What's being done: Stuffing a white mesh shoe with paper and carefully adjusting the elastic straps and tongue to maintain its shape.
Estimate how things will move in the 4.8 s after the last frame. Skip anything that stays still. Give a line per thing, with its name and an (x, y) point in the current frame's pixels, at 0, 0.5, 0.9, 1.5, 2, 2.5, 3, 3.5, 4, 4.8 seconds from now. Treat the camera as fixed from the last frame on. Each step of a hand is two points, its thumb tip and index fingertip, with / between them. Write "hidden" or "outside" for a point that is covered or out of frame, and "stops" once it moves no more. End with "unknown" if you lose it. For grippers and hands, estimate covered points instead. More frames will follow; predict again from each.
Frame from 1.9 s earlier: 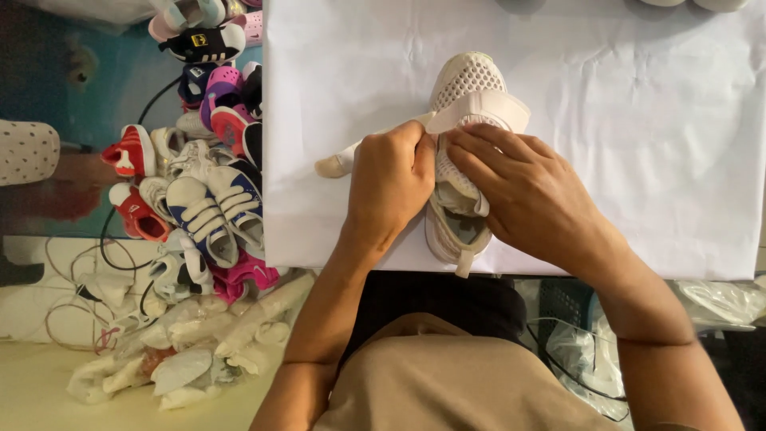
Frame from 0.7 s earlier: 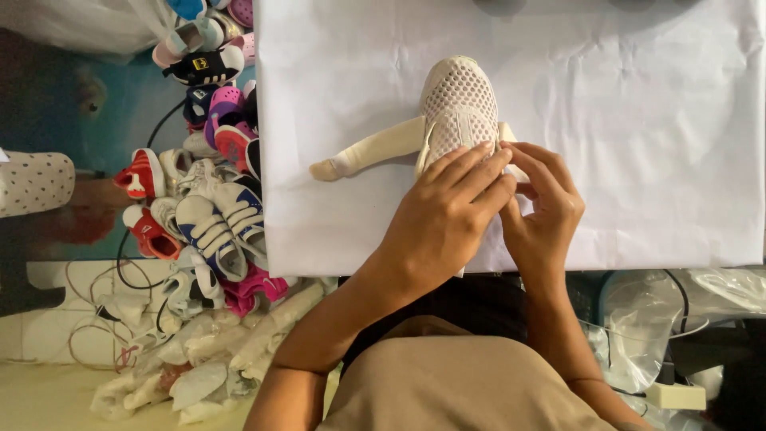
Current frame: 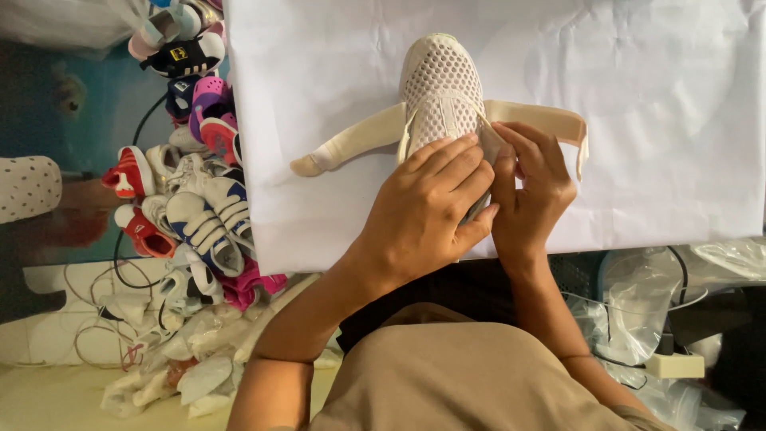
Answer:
white mesh shoe with elastic straps: (446, 139) (445, 145) (443, 151) (439, 148) (439, 146) (440, 142) (438, 143) (438, 143) (430, 150) (444, 148)
left hand: (495, 203)/(492, 171) (484, 208)/(477, 154) (426, 207)/(402, 156) (409, 184)/(409, 173) (411, 184)/(405, 153) (400, 179)/(403, 154) (396, 173)/(400, 150) (405, 174)/(403, 150) (431, 173)/(403, 173) (401, 179)/(394, 139)
right hand: (512, 144)/(496, 128) (511, 155)/(487, 129) (572, 155)/(614, 105) (467, 169)/(457, 163) (467, 188)/(450, 175) (470, 180)/(435, 168) (457, 199)/(431, 172) (464, 185)/(433, 182) (457, 194)/(486, 80) (485, 173)/(519, 126)

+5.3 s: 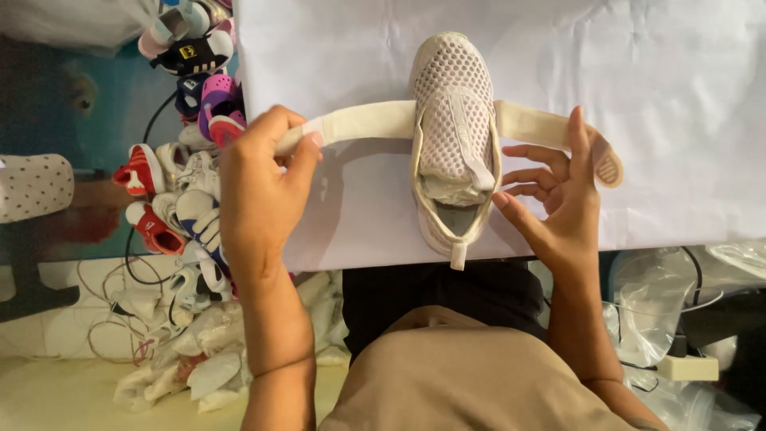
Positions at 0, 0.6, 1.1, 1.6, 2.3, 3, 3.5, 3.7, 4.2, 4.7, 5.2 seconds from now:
white mesh shoe with elastic straps: (455, 144) (459, 116) (456, 114) (458, 114) (461, 119) (476, 162) (476, 174) (477, 173) (469, 165) (470, 165) (484, 159)
left hand: (313, 138)/(308, 147) (505, 149)/(518, 160) (486, 169)/(493, 186) (473, 197)/(485, 191) (432, 235)/(454, 210) (463, 220)/(496, 197) (440, 204)/(432, 164) (437, 180)/(438, 168) (423, 211)/(426, 213) (454, 216)/(457, 220) (471, 188)/(436, 205)
right hand: (495, 198)/(580, 114) (475, 194)/(573, 114) (469, 191)/(571, 112) (468, 199)/(571, 115) (601, 150)/(703, 120) (610, 91)/(647, 117) (451, 189)/(465, 188) (465, 192)/(480, 157) (494, 175)/(484, 167) (500, 169)/(488, 165) (536, 193)/(549, 157)

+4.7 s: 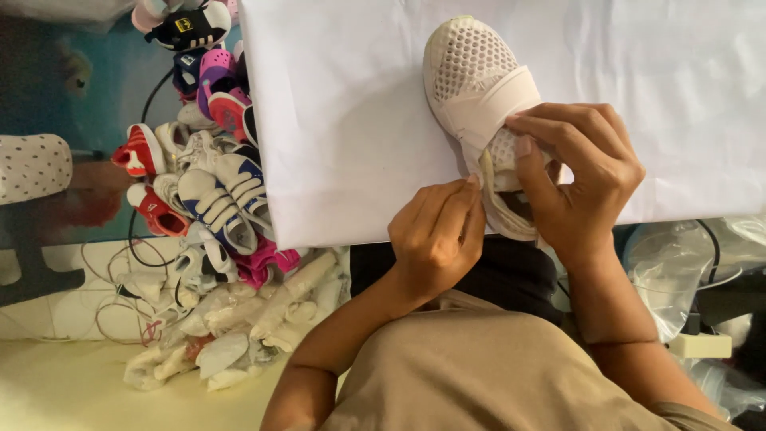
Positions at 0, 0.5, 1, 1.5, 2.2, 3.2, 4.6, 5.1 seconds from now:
white mesh shoe with elastic straps: (491, 126) (507, 120) (473, 74) (477, 59) (475, 67) (464, 64) stops
left hand: (472, 183)/(476, 187) (490, 154)/(451, 173) (446, 96)/(421, 126) (449, 88)/(443, 119) (483, 108)/(481, 117) (463, 94)/(466, 96) (459, 136)/(443, 87) (427, 115)/(447, 78)
right hand: (525, 129)/(511, 126) (563, 155)/(582, 114) (513, 94)/(511, 72) (516, 78)/(495, 57) (519, 79)/(496, 63) (508, 91)/(498, 91) (489, 137)/(501, 76) (493, 136)/(514, 81)

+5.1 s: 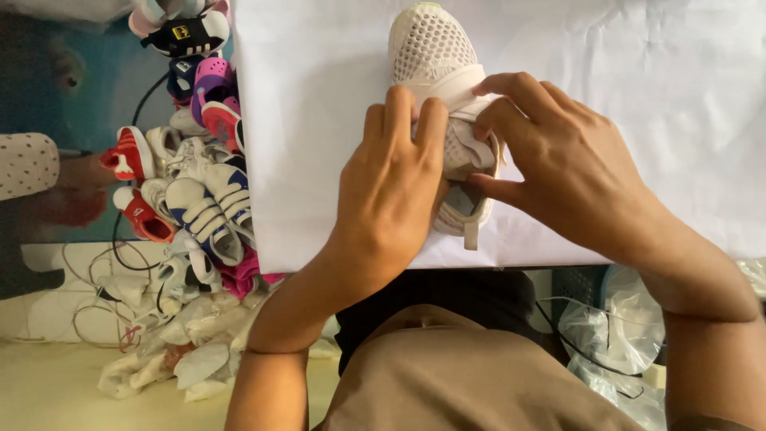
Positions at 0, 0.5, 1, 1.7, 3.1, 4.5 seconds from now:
white mesh shoe with elastic straps: (446, 117) (443, 115) (445, 117) (449, 115) (459, 104) (465, 131)
left hand: (409, 156)/(427, 126) (418, 124)/(438, 129) (437, 169)/(426, 132) (404, 149)/(435, 103) (438, 146)/(416, 73) (454, 118)/(519, 86)
right hand: (472, 180)/(492, 132) (470, 155)/(484, 110) (482, 141)/(486, 124) (487, 156)/(490, 109) (470, 123)/(470, 62) (480, 138)/(452, 87)

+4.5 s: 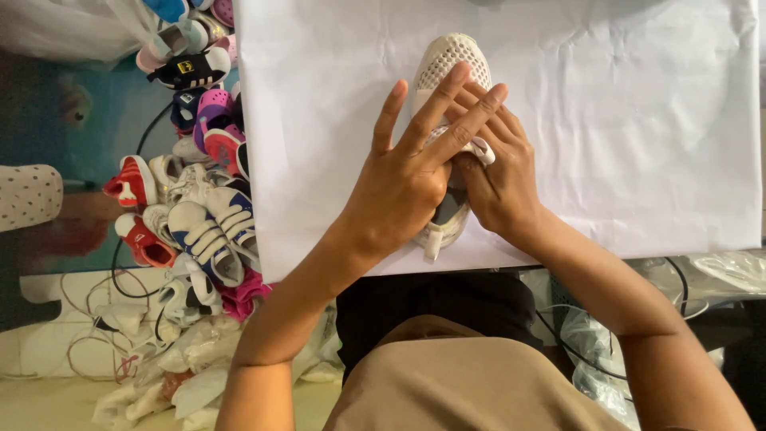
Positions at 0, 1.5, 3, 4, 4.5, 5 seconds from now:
left hand: (442, 128)/(497, 97) (409, 167)/(410, 142) (419, 170)/(418, 111) (441, 158)/(446, 159) (423, 170)/(448, 153) (445, 78)/(411, 52)
right hand: (467, 145)/(438, 101) (448, 190)/(427, 107) (477, 179)/(444, 173) (491, 168)/(483, 128) (485, 178)/(459, 167) (481, 175)/(459, 175)

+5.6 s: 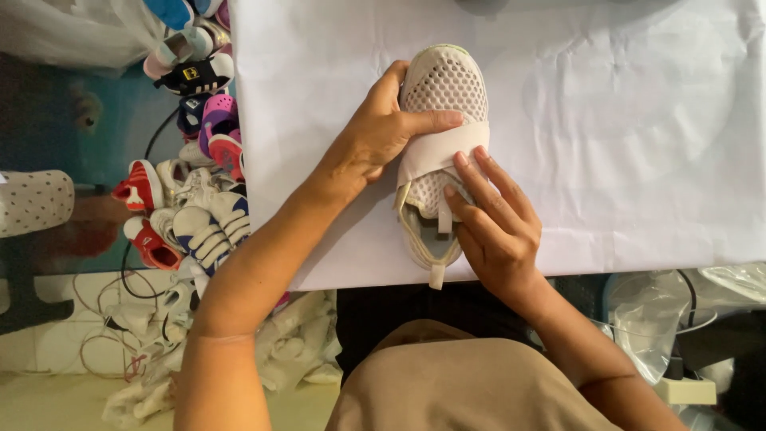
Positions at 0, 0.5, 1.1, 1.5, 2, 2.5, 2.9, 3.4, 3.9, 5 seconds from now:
white mesh shoe with elastic straps: (442, 156) (440, 157) (437, 164) (443, 171) stops
left hand: (461, 116)/(437, 84) (454, 103)/(435, 85) (425, 212)/(406, 178) (433, 211)/(432, 198) (430, 186)/(426, 192) (423, 185)/(425, 193) (420, 186)/(421, 197) (423, 188)/(420, 198) (426, 191)/(421, 191) (415, 177)/(421, 196)
right hand: (477, 201)/(450, 198) (467, 198)/(450, 181) (482, 188)/(444, 167) (488, 199)/(454, 175) (472, 182)/(455, 167) (468, 181)/(460, 162) (437, 195)/(457, 160) (453, 186)/(459, 159) (451, 186)/(455, 160) (455, 192)/(458, 162)

